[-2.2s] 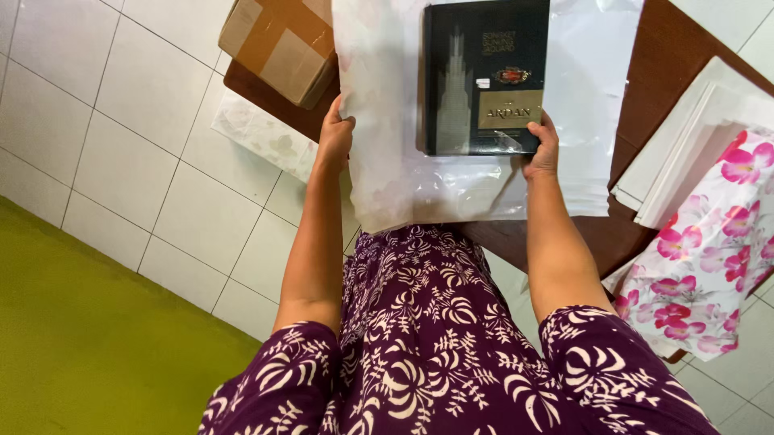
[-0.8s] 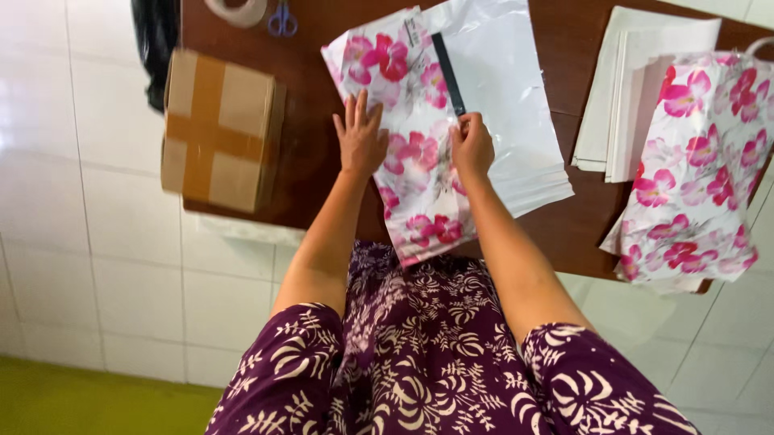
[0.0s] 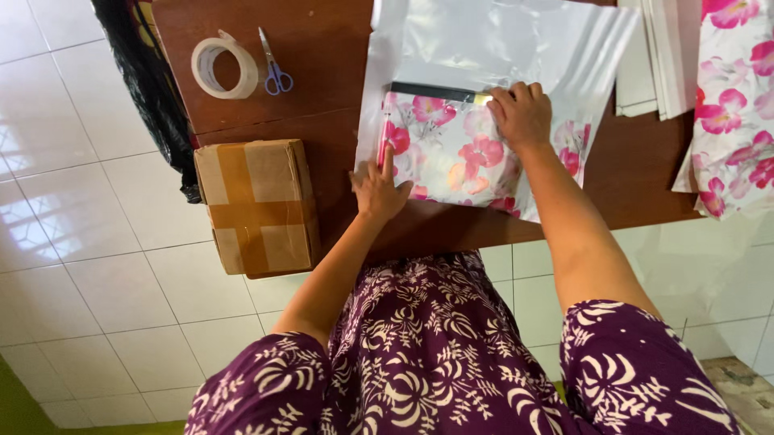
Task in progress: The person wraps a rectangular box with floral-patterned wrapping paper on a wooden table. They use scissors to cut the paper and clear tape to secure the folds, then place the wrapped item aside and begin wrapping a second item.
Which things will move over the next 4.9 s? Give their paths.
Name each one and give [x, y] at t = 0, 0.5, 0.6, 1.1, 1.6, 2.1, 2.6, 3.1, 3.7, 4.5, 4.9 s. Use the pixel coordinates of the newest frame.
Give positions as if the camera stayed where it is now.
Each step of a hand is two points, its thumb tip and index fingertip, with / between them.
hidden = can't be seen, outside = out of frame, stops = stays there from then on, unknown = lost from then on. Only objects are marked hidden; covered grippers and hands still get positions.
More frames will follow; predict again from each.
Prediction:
black box with gold label: [450, 93] [483, 203] stops
pink floral wrapping paper sheet: [478, 127] [476, 115] [476, 109] [487, 140] stops
roll of clear tape: [225, 68] [225, 68] [225, 68] [225, 68] [225, 68] [264, 107] [256, 244] [313, 354] [330, 404] [375, 368] [380, 362]
blue-handled scissors: [273, 66] [273, 66] [273, 66] [273, 66] [273, 66] [345, 103] [334, 85] [303, 230] [301, 270] [322, 253] [313, 247]
left hand: [409, 185]/[385, 144] [445, 170]/[442, 128] [444, 172]/[442, 129] [424, 164]/[426, 132] [307, 115]/[297, 102] [295, 120]/[287, 108] [288, 228]/[287, 222] [338, 306]/[330, 304] [341, 345]/[287, 347] [370, 299]/[350, 279] [339, 281]/[342, 265]
right hand: [490, 103]/[494, 93] [489, 101]/[497, 82] [472, 125]/[479, 103] [450, 138]/[445, 117] [360, 85]/[355, 76] [355, 113]/[357, 101] [341, 109]/[332, 88] [299, 296]/[300, 274] [325, 335]/[331, 315] [344, 296]/[345, 284] [333, 297]/[337, 278]

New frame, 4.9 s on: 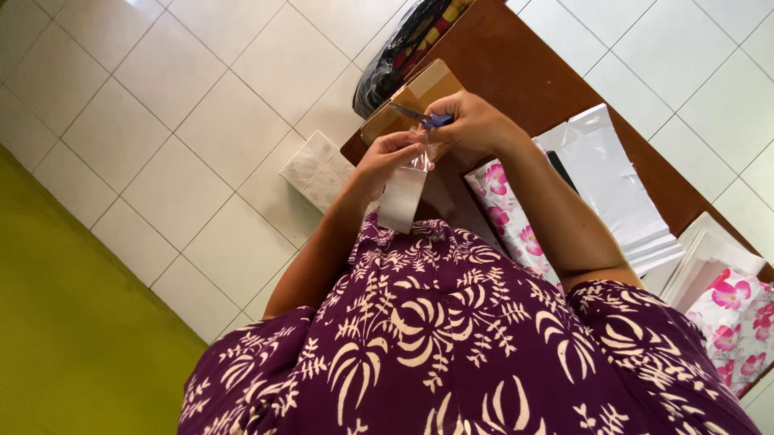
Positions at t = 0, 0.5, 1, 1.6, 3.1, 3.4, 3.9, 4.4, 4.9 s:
roll of clear tape: [400, 199] [408, 198] [409, 204] [410, 201] [412, 208] stops
blue-handled scissors: [424, 118] [439, 98] [438, 120] [461, 133] [460, 152] [464, 148] [469, 158] [457, 153] [451, 154]
left hand: [417, 147]/[423, 146] [412, 134]/[424, 134] [421, 146]/[431, 144] [413, 135]/[428, 137] [407, 131]/[424, 139] [405, 131]/[418, 153] [404, 132]/[415, 154] [408, 137]/[427, 141] [400, 134]/[427, 140]
right hand: [421, 139]/[430, 138] [429, 120]/[427, 121] [432, 140]/[441, 141] [485, 148]/[460, 130] [484, 159]/[482, 154] [487, 150]/[489, 151] [492, 170]/[487, 167] [481, 158]/[476, 156] [472, 158]/[470, 159]

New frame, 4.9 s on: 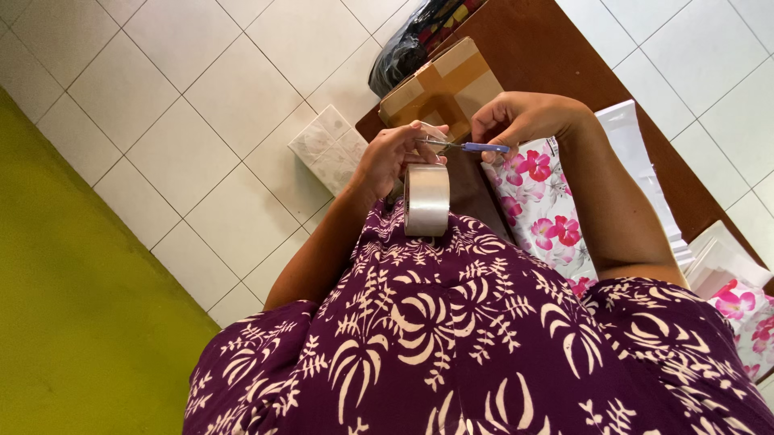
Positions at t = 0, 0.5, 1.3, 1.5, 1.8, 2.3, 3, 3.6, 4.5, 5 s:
roll of clear tape: [426, 199] [422, 201] [396, 214] [390, 217] [398, 223] [402, 225] [404, 231] [402, 236] [383, 212] [387, 134]
blue-handled scissors: [467, 146] [471, 148] [424, 126] [425, 120] [420, 114] [410, 99] [380, 60] stops
piece of clear tape: hidden [426, 117] [388, 139] [381, 142] [388, 152] [393, 155] [404, 168] hidden hidden hidden
left hand: [416, 122]/[442, 131] [406, 119]/[434, 118] [384, 163]/[398, 140] [381, 164]/[392, 142] [390, 176]/[400, 156] [394, 183]/[408, 163] [391, 189]/[404, 171] [387, 196]/[401, 176] [368, 174]/[362, 132] [379, 101]/[382, 39]
right hand: [485, 154]/[483, 154] [482, 166]/[479, 161] [428, 141]/[433, 137] [425, 136]/[424, 132] [395, 153]/[382, 142] [400, 143]/[384, 138] [407, 158]/[398, 157] [397, 137]/[395, 147] [398, 173]/[377, 143] [401, 101]/[399, 85]

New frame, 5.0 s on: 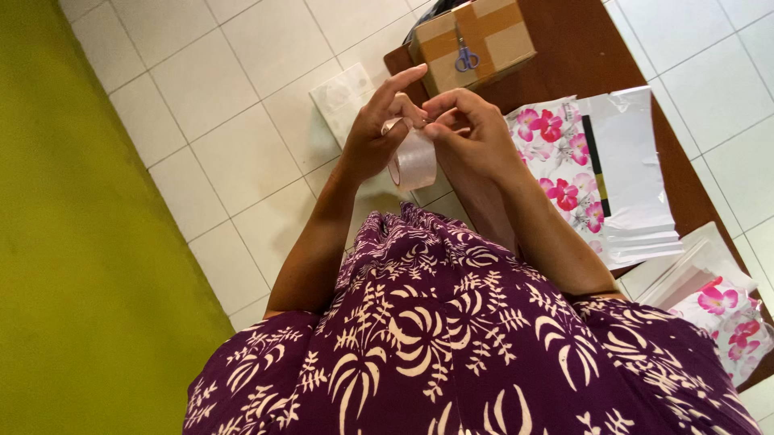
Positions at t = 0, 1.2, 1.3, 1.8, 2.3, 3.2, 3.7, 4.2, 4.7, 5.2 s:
roll of clear tape: [411, 158] [457, 154] [453, 151] [430, 170] [409, 165] [407, 121] [413, 130] [424, 134] [432, 128] [436, 128]
blue-handled scissors: [463, 51] [463, 51] [463, 51] [451, 105] [436, 119] [444, 76] [437, 112] [485, 99] [509, 75] [508, 83]
left hand: [408, 125]/[420, 68] [476, 127]/[484, 112] [472, 110]/[480, 106] [433, 105]/[443, 97] [399, 92]/[415, 77] [393, 43]/[416, 29] [396, 34]/[418, 12] [413, 25]/[439, 14] [434, 14]/[465, 11] [439, 13]/[467, 13]
right hand: [430, 128]/[430, 113] [492, 88]/[496, 95] [488, 88]/[491, 89] [451, 111]/[459, 99] [442, 137]/[444, 124] [429, 113]/[434, 78] [415, 140]/[427, 123] [491, 131]/[472, 103] [519, 99]/[501, 84] [516, 103]/[504, 104]

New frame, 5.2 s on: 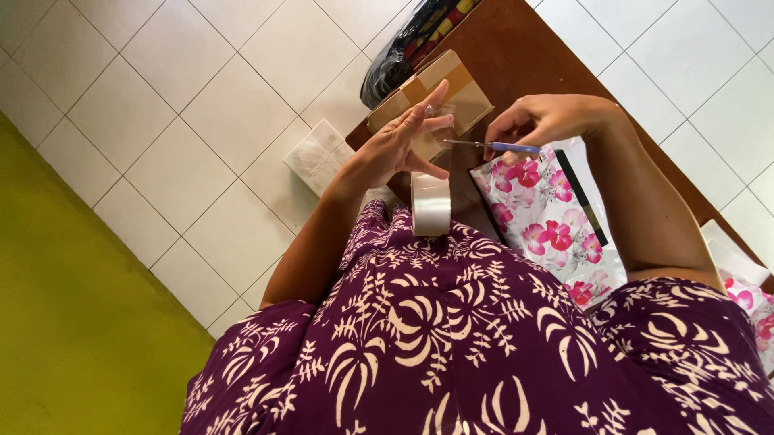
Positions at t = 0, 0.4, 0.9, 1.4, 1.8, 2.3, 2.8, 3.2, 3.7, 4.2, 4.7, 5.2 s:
roll of clear tape: [431, 203] [429, 205] [429, 203] [434, 203] [431, 204] [400, 220] [376, 222] [366, 202] [376, 157] [385, 138] stops
blue-handled scissors: [493, 146] [477, 149] [496, 149] [475, 145] [480, 149] [431, 126] [402, 112] stops
piece of clear tape: hidden hidden hidden hidden hidden [398, 132] [368, 135] [328, 118] [287, 111] [362, 143] [492, 214] [537, 243]
left hand: [414, 102]/[440, 85] [418, 102]/[443, 88] [421, 100]/[445, 86] [438, 98]/[461, 81] [430, 99]/[452, 82] [392, 123]/[408, 111] [345, 126]/[364, 112] [306, 113]/[317, 96] [264, 110]/[280, 89] [342, 140]/[361, 121] [480, 216]/[497, 192] [463, 242]/[477, 231]
right hand: [505, 163]/[491, 158] [491, 165]/[482, 162] [506, 164]/[486, 161] [488, 162]/[470, 161] [495, 165]/[475, 156] [431, 136]/[441, 127] [423, 157]/[420, 164] [365, 213]/[358, 207] [373, 184]/[374, 175] [389, 175]/[391, 163] [488, 226]/[487, 230] [534, 242]/[537, 243]

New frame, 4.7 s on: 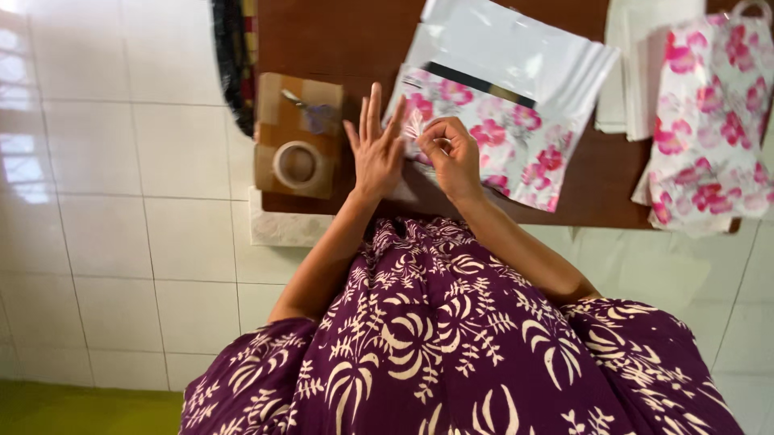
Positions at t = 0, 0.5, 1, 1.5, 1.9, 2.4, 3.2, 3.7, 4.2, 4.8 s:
pink floral wrapping paper sheet: [493, 103] [493, 103] [493, 103] [493, 103] [493, 103] [493, 103] [493, 103] [472, 101] [469, 115] [476, 108]
piece of clear tape: [414, 126] [482, 90] [431, 79] [430, 80] [431, 78] [437, 78] hidden hidden hidden hidden
left hand: [406, 137]/[400, 99] [426, 146]/[428, 125] [421, 86]/[412, 80] [416, 80]/[412, 84] [421, 79]/[417, 82] [423, 81]/[418, 85] [438, 102]/[434, 75] [454, 97]/[452, 84] [450, 111]/[448, 104] [450, 102]/[452, 76]
right hand: [421, 140]/[424, 143] [479, 92]/[482, 90] [439, 78]/[444, 80] [437, 81]/[444, 86] [437, 81]/[442, 86] [442, 83]/[448, 87] [449, 96]/[455, 73] [486, 39]/[502, 12] [503, 1]/outside [487, 24]/[494, 6]

